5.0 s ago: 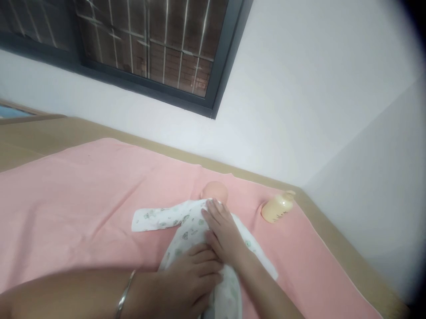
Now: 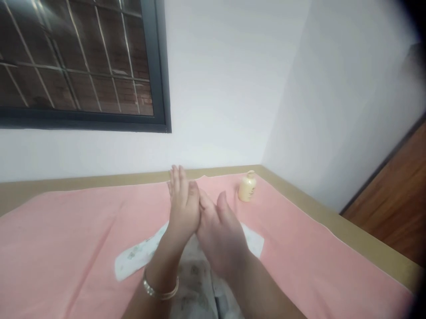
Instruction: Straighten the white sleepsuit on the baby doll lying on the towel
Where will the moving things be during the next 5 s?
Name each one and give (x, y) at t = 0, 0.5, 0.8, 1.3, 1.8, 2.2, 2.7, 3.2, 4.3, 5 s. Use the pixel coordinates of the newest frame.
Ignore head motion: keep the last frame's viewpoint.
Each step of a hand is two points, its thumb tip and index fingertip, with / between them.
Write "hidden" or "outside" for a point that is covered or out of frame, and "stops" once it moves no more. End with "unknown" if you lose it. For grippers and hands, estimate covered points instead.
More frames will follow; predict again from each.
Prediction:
baby doll in white patterned sleepsuit: (198, 266) (198, 266) (198, 266) (198, 266) (200, 241) (203, 240) (200, 240) stops
left hand: (194, 182)/(184, 165) (268, 230)/(247, 195) (234, 202)/(215, 173) (243, 297)/(254, 282) (232, 291)/(230, 283) stops

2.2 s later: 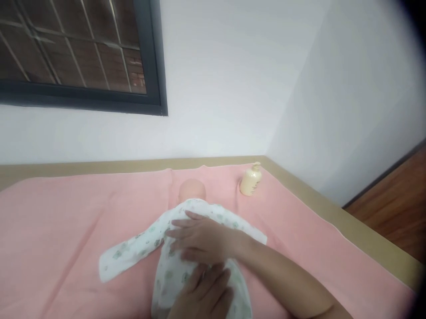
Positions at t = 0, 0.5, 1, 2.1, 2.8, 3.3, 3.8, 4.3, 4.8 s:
baby doll in white patterned sleepsuit: (195, 248) (191, 249) (190, 247) (190, 250) (190, 250) (190, 250) (189, 251) (191, 254) (195, 271)
left hand: (228, 306)/(228, 292) (226, 304)/(227, 291) (227, 301)/(227, 290) (228, 302)/(227, 292) (228, 303)/(228, 294) (227, 302)/(229, 292) (228, 301)/(228, 294) (224, 295)/(226, 293) (194, 221)/(198, 222)
right hand: (182, 257)/(171, 249) (185, 265)/(175, 240) (183, 272)/(171, 246) (183, 238)/(174, 223) (192, 253)/(191, 212) (184, 248)/(185, 214) (187, 234)/(189, 207) (181, 236)/(173, 218) (209, 221)/(205, 208)

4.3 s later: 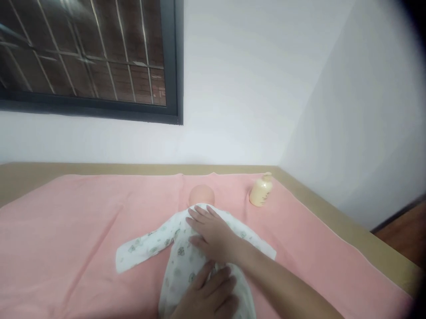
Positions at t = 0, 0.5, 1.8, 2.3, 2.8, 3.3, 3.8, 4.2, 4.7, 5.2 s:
baby doll in white patterned sleepsuit: (201, 253) (204, 262) (204, 256) (204, 260) (205, 259) (206, 259) (205, 261) (204, 263) (206, 277) (206, 273)
left hand: (230, 301)/(232, 299) (204, 223)/(207, 225) (195, 203)/(190, 213) (199, 215)/(194, 221) (198, 219)/(193, 222) (200, 222)/(196, 219) (201, 218)/(195, 219) (202, 211)/(197, 216) (205, 213)/(197, 217) (204, 218)/(197, 219)
right hand: (191, 236)/(185, 219) (218, 225)/(214, 212) (205, 217)/(210, 218) (205, 215)/(210, 226) (207, 210)/(211, 221) (209, 205)/(211, 220) (207, 209)/(211, 221) (206, 212)/(209, 222) (207, 210)/(212, 218) (210, 206)/(213, 219)

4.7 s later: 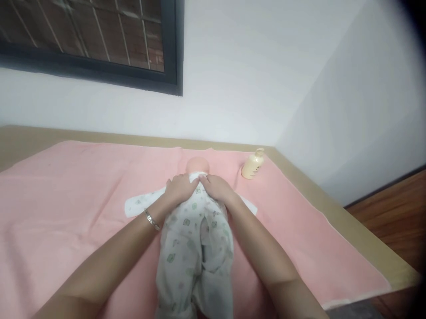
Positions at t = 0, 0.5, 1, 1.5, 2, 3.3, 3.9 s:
baby doll in white patterned sleepsuit: (196, 223) (197, 221) (196, 218) (197, 219) (196, 218) (196, 207) (191, 196)
left hand: (199, 177)/(192, 182) (197, 181)/(192, 183) (197, 182)/(191, 184) (198, 183)/(191, 184) (198, 184)/(192, 184) (194, 175)/(189, 181) (191, 165)/(187, 171)
right hand: (201, 174)/(205, 183) (203, 172)/(206, 185) (202, 172)/(204, 186) (202, 173)/(203, 185) (200, 173)/(200, 183) (200, 174)/(204, 181) (196, 165)/(200, 170)

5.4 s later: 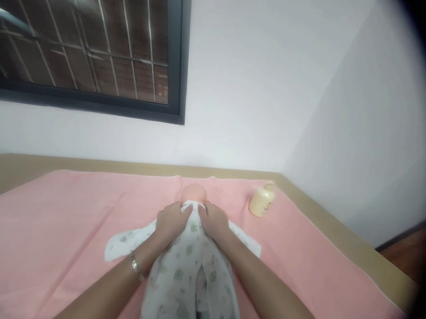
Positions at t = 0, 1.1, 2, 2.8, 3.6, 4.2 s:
left hand: (190, 205)/(184, 214) (190, 220)/(186, 218) (191, 219)/(190, 218) (189, 217)/(186, 218) (189, 212)/(184, 217) (189, 212)/(184, 218)
right hand: (202, 205)/(204, 212) (202, 207)/(203, 218) (198, 210)/(201, 219) (198, 212)/(201, 221) (200, 209)/(204, 217) (204, 208)/(205, 217)

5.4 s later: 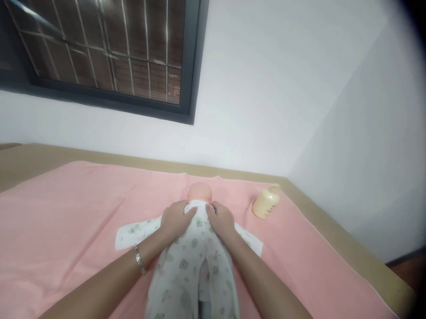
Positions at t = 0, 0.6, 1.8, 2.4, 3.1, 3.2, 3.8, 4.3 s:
left hand: (195, 206)/(190, 210) (195, 206)/(190, 211) (196, 205)/(192, 211) (201, 209)/(196, 210) (198, 212)/(194, 211) (197, 215)/(194, 210) stops
right hand: (209, 204)/(210, 213) (209, 204)/(210, 212) (200, 217)/(203, 220) (206, 212)/(207, 219) (208, 207)/(209, 216) (208, 206)/(209, 216) (211, 210)/(211, 217) (210, 211)/(210, 216)

